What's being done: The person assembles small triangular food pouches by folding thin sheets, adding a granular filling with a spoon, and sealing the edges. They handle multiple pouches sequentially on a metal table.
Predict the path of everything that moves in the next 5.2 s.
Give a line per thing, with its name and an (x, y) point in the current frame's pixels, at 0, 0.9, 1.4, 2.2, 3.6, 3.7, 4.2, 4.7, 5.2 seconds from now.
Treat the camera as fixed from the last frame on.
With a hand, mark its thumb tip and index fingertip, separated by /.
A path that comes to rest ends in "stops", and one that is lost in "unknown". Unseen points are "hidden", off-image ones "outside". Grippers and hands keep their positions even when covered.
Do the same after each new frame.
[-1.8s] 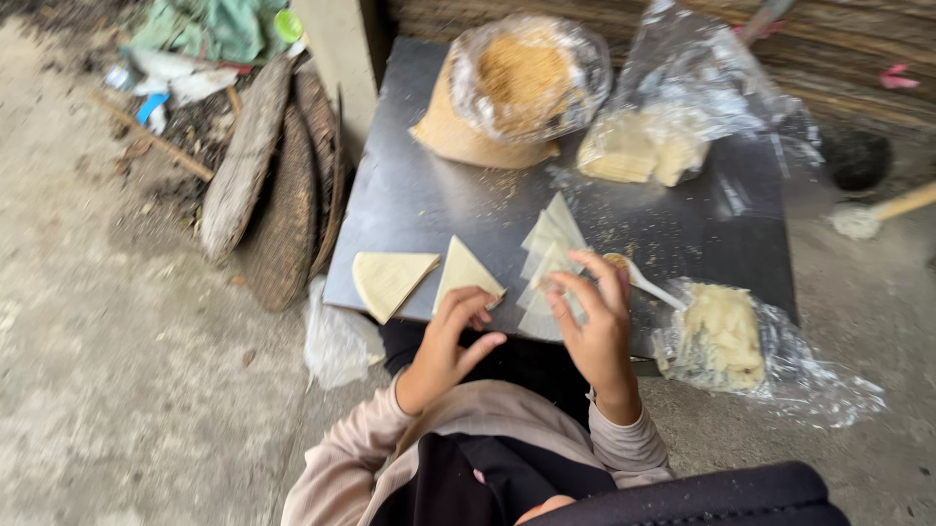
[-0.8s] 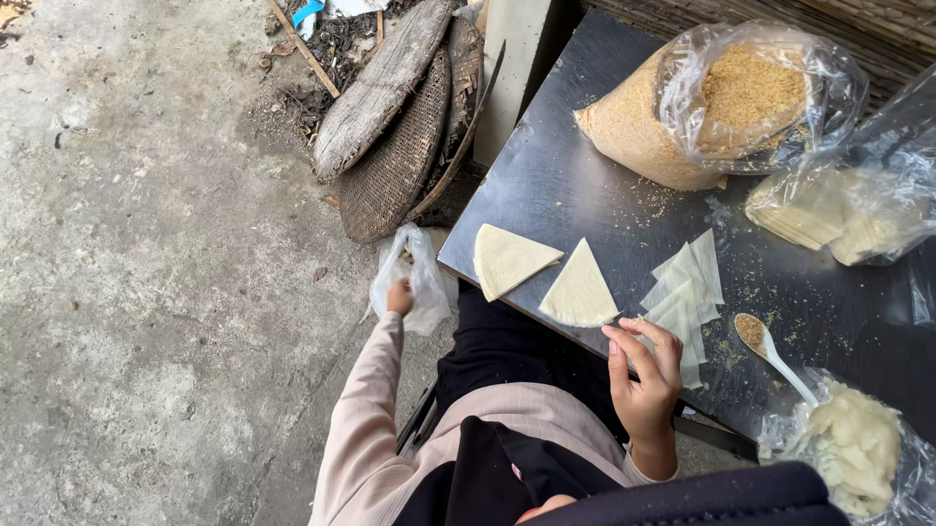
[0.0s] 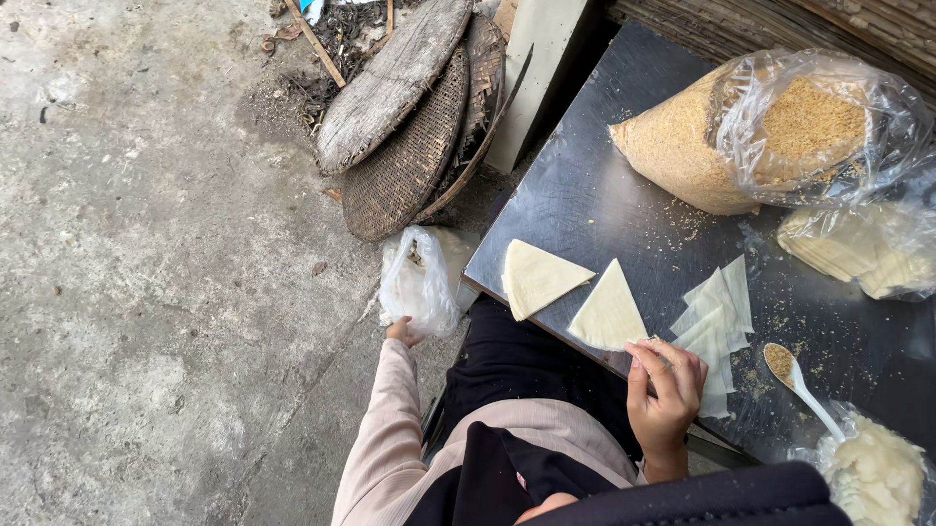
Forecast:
white plastic bag of small rolls: (424, 281) (397, 317) (389, 316) (409, 317) stops
white plastic spoon: (799, 384) (799, 384) (799, 384) (799, 384) (762, 404) (760, 407) (738, 406) stops
left hand: (411, 300)/(408, 305) (366, 319)/(374, 302) (432, 357)/(426, 331) (389, 284)/(386, 278) (698, 414)/(712, 398) (700, 417)/(709, 401) (697, 409)/(697, 393) (692, 402)/(694, 391) (701, 403)/(709, 394)
right hand: (636, 356)/(630, 346) (634, 351)/(628, 342) (628, 354)/(623, 345) (811, 408)/(813, 394) (791, 436)/(793, 428) (791, 435)/(797, 430) (764, 430)/(770, 421) (760, 427)/(766, 416) (756, 429)/(765, 418)

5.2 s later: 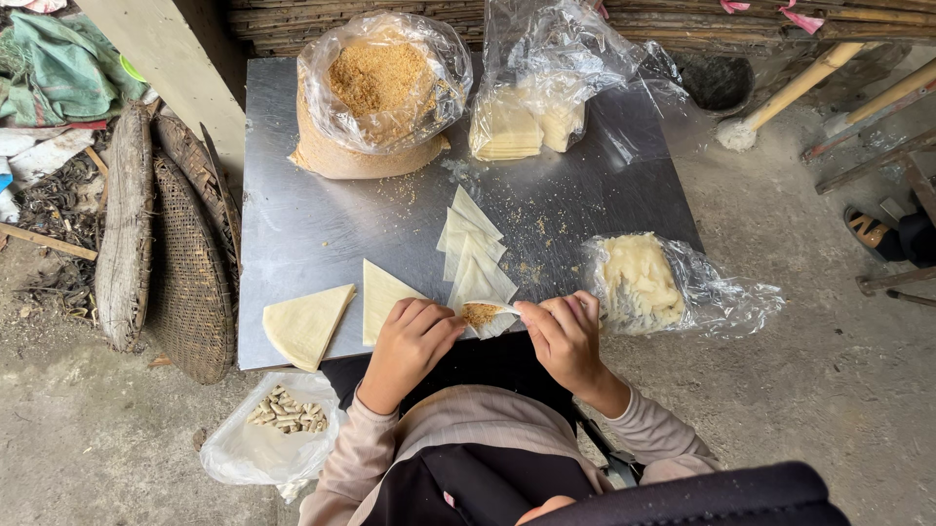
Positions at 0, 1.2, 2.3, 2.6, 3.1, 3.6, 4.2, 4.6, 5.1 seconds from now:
white plastic spoon: (494, 308) (556, 265) stops
thin triangular pastry wrapper: (481, 317) (487, 321) (479, 314) (478, 307) (473, 310) (474, 309) (469, 296) (471, 292) (467, 288)
left hand: (462, 333)/(460, 323) (473, 340)/(478, 319) (470, 320)/(465, 314) (473, 317)/(472, 306) (467, 321)/(470, 310) (467, 320)/(470, 303) (468, 306)/(467, 292) (468, 302)/(468, 287) (464, 298)/(464, 283)
right hand: (522, 317)/(520, 305) (509, 336)/(506, 316) (485, 319)/(489, 311) (482, 311)/(486, 304) (479, 319)/(476, 308) (479, 314)/(476, 303) (476, 306)/(473, 288) (477, 301)/(473, 286) (474, 295)/(471, 280)

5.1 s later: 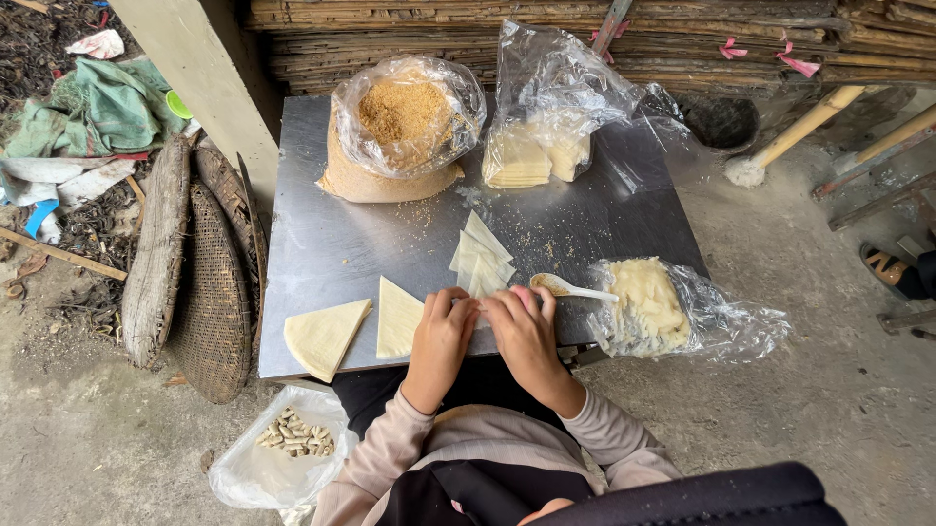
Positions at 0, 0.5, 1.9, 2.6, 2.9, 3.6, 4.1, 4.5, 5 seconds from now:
white plastic spoon: (567, 288) (567, 288) (567, 288) (570, 271) (593, 241) (420, 119) (438, 123) (498, 300) (500, 312)
thin triangular pastry wrapper: hidden hidden (480, 303) (480, 303) (493, 297) (494, 301) (488, 306) (489, 320) (485, 322)
left hand: (476, 315)/(476, 300) (470, 327)/(469, 315) (295, 444)/(287, 443) (442, 392)/(443, 385) (488, 329)/(490, 316) (475, 328)/(478, 316) (479, 329)/(476, 321) (468, 346)/(465, 337) (467, 344)/(464, 332)
right hand: (486, 312)/(483, 298) (476, 313)/(482, 277) (545, 288)/(553, 272) (575, 267)/(579, 266) (609, 239)/(610, 235) (429, 100)/(423, 103) (464, 108)/(461, 113) (511, 288)/(508, 288) (521, 311)/(518, 303)

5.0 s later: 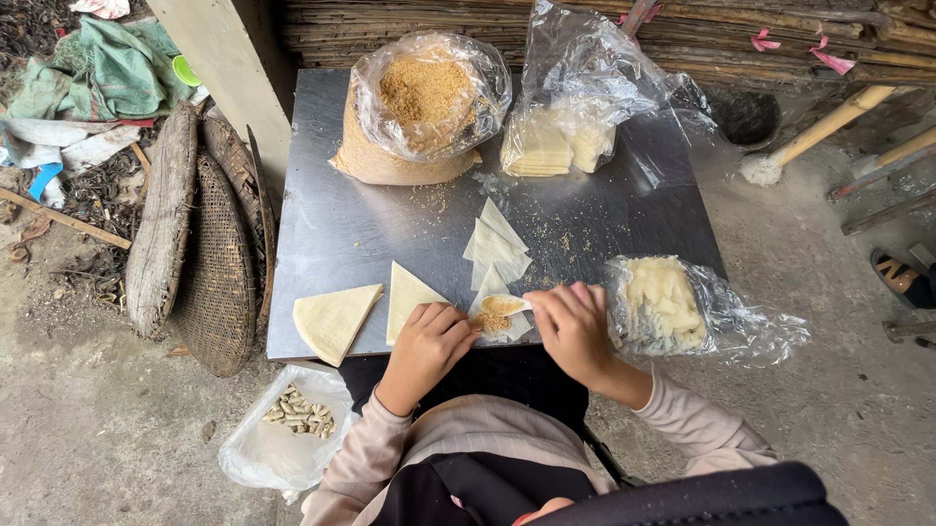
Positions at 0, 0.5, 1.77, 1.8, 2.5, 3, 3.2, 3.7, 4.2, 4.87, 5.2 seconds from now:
white plastic spoon: (512, 304) (565, 279) stops
thin triangular pastry wrapper: (497, 314) (495, 313) (490, 310) (490, 310) (488, 307) (488, 301) (488, 301) (485, 298) stops
left hand: (478, 335)/(476, 323) (483, 330)/(476, 307) (484, 332)/(486, 320) (484, 330)/(487, 317) (484, 324)/(483, 315) (483, 322)/(484, 309) (483, 317)/(484, 306) (483, 314)/(483, 304) stops
right hand: (533, 304)/(530, 295) (544, 319)/(552, 312) (497, 324)/(500, 317) (496, 321)/(500, 315) (495, 331)/(494, 307) (493, 319)/(494, 307) (494, 322)/(494, 304) (495, 313)/(491, 299) (494, 313)/(489, 303) (496, 311)/(491, 297) (492, 308)/(488, 293)

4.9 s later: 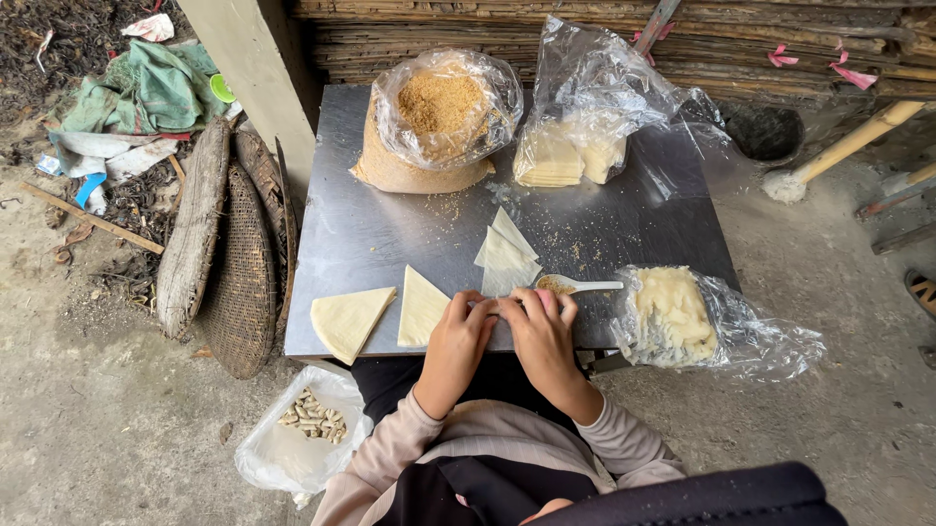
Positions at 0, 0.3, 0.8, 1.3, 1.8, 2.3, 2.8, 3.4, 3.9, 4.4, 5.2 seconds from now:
white plastic spoon: (575, 285) (575, 285) (566, 285) (565, 271) (518, 103) (448, 97) (534, 238) (528, 299) (522, 313) (520, 314) (510, 309)
thin triangular pastry wrapper: (509, 272) (509, 272) (509, 272) (509, 272) (509, 272) (511, 257) (504, 304) (500, 308) (498, 318) stops
left hand: (493, 320)/(494, 303) (490, 322)/(493, 300) (476, 320)/(471, 299) (305, 445)/(304, 439) (455, 356)/(460, 346) (496, 276)/(497, 269) (485, 337)/(487, 319) (479, 332)/(473, 304) (477, 339)/(476, 318) (473, 344)/(474, 332) (474, 344)/(471, 336)
right hand: (506, 314)/(501, 300) (502, 311)/(498, 297) (583, 281)/(589, 263) (586, 274)/(589, 271) (552, 103)/(553, 100) (468, 80)/(468, 100) (563, 223)/(561, 225) (552, 290)/(552, 291) (547, 302)/(549, 301) (546, 306)/(545, 306) (536, 308)/(537, 303)

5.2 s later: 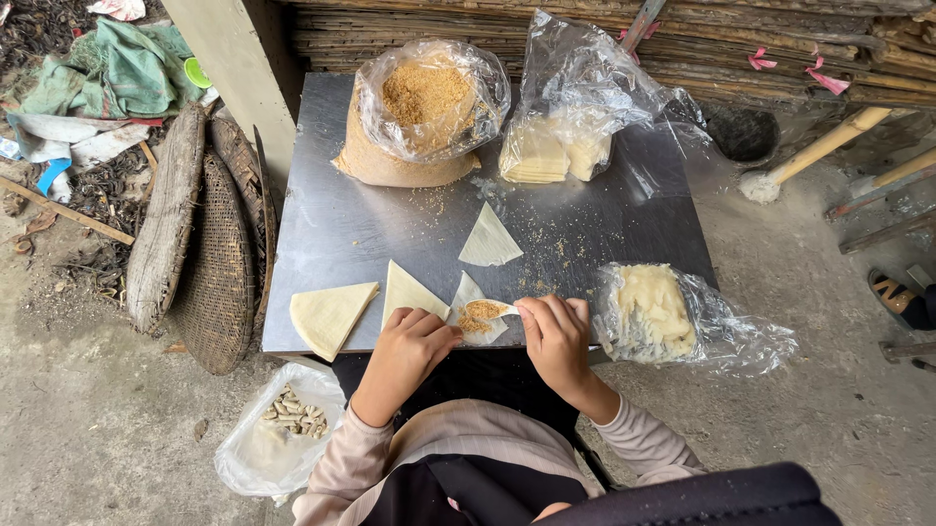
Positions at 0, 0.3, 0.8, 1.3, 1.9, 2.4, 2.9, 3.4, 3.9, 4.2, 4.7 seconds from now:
white plastic spoon: (494, 308) (494, 310) (528, 291) stops
left hand: (457, 343)/(455, 335) (463, 345)/(459, 337) (474, 350)/(478, 328) (472, 359)/(475, 339) (470, 354)/(466, 344) (466, 354)/(466, 341) (465, 350)/(464, 339) (463, 338)/(468, 326) (465, 337)/(463, 328) (463, 329)/(464, 322) (462, 323)/(463, 313)
right hand: (520, 307)/(521, 302) (517, 310)/(518, 304) (549, 288)/(550, 283) (512, 337)/(509, 326) (495, 348)/(495, 319) (485, 361)/(481, 338) (479, 350)/(483, 328) (478, 328)/(479, 321) (477, 331)/(473, 325) (480, 332)/(471, 315) (477, 326)/(469, 313)

